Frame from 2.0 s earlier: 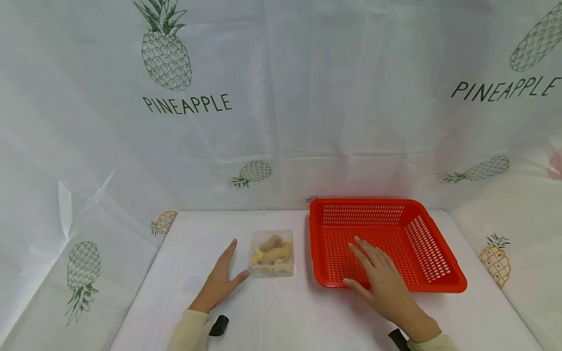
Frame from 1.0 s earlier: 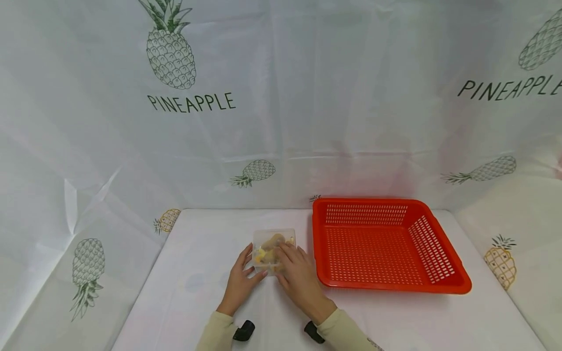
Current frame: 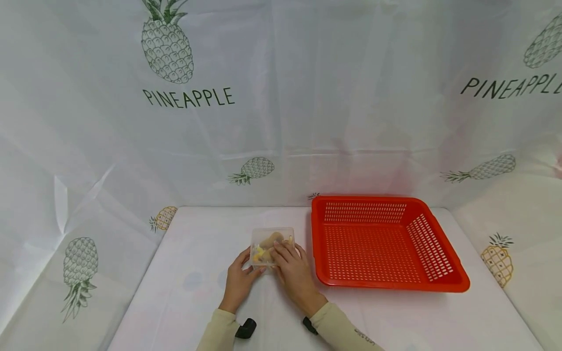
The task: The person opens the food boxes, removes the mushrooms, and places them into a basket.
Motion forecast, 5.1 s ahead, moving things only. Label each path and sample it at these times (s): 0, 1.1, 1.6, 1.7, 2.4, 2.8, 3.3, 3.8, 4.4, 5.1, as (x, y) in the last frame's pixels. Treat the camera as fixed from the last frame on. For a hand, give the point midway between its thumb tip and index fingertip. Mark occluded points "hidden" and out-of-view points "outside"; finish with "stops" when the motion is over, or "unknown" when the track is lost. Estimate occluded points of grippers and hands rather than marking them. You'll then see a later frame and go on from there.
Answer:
large tan mushroom: (276, 253) (276, 253) (276, 253) (276, 253) (276, 253) (276, 253) (276, 253) (275, 254) (276, 252) (304, 238)
right hand: (271, 263) (276, 234) (284, 218) (284, 217) (285, 218) (283, 228) (282, 250) (282, 255) (279, 256) (312, 242)

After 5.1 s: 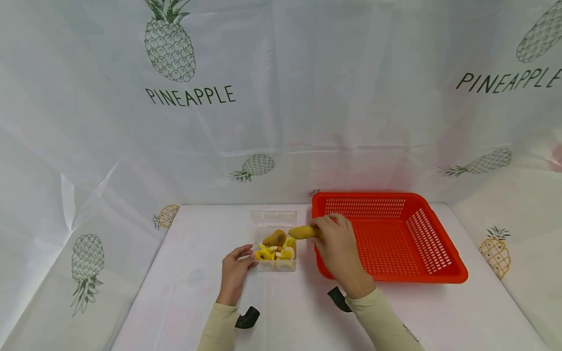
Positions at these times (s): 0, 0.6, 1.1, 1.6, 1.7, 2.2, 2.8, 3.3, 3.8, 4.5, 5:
large tan mushroom: (305, 232) (347, 226) (348, 229) (342, 238) stops
right hand: (312, 237) (355, 233) (358, 232) (335, 238) (328, 240) (299, 250) (279, 254) (264, 254) (261, 254) (268, 251) (275, 246)

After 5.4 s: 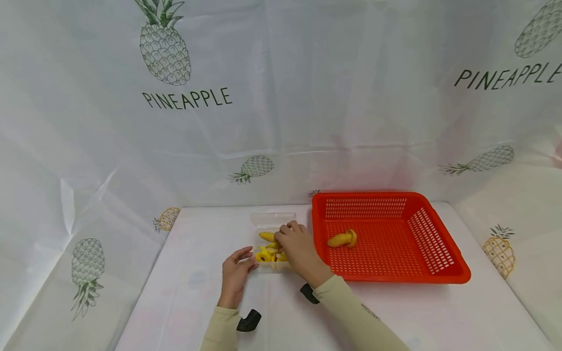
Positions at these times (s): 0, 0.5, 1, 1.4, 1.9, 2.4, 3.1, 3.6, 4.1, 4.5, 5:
large tan mushroom: (275, 238) (301, 234) (334, 236) (335, 240) (334, 253) stops
right hand: (280, 250) (311, 250) (346, 250) (348, 254) (349, 253) (312, 251) (286, 249) (283, 259) (281, 258) stops

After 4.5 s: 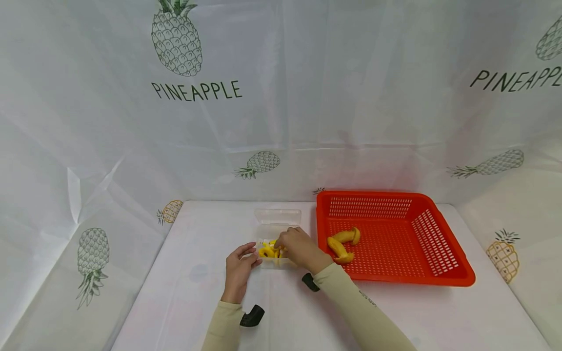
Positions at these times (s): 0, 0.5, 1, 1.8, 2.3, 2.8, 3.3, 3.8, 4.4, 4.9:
small yellow mushroom: (284, 249) (286, 247) (288, 242) (329, 236) (359, 240) (367, 264) stops
right hand: (278, 256) (281, 254) (283, 244) (333, 247) (365, 249) (369, 249) (326, 249) (287, 250) (275, 255) (273, 259)

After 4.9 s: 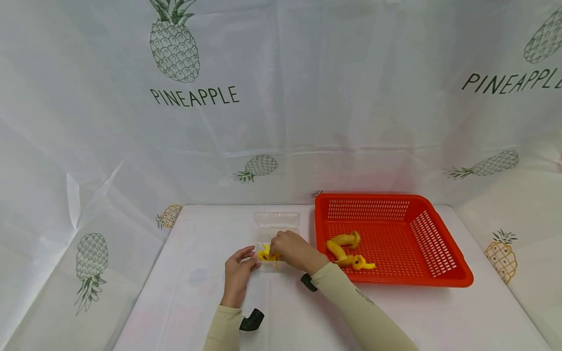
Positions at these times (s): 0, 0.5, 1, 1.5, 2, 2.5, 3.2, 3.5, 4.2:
small yellow mushroom: (268, 253) (269, 253) (268, 253) (271, 243) (304, 238) (342, 237) (358, 255) stops
right hand: (272, 262) (270, 262) (268, 261) (272, 250) (314, 248) (351, 248) (366, 248) (351, 251) (295, 251)

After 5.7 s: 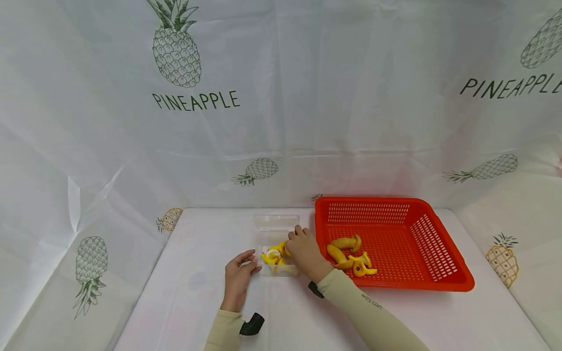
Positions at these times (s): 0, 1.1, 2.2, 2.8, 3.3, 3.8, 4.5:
small yellow mushroom: (288, 249) (285, 249) (332, 243) (346, 247) stops
right hand: (288, 257) (288, 257) (341, 247) (359, 248) (338, 250) (291, 254) (271, 258)

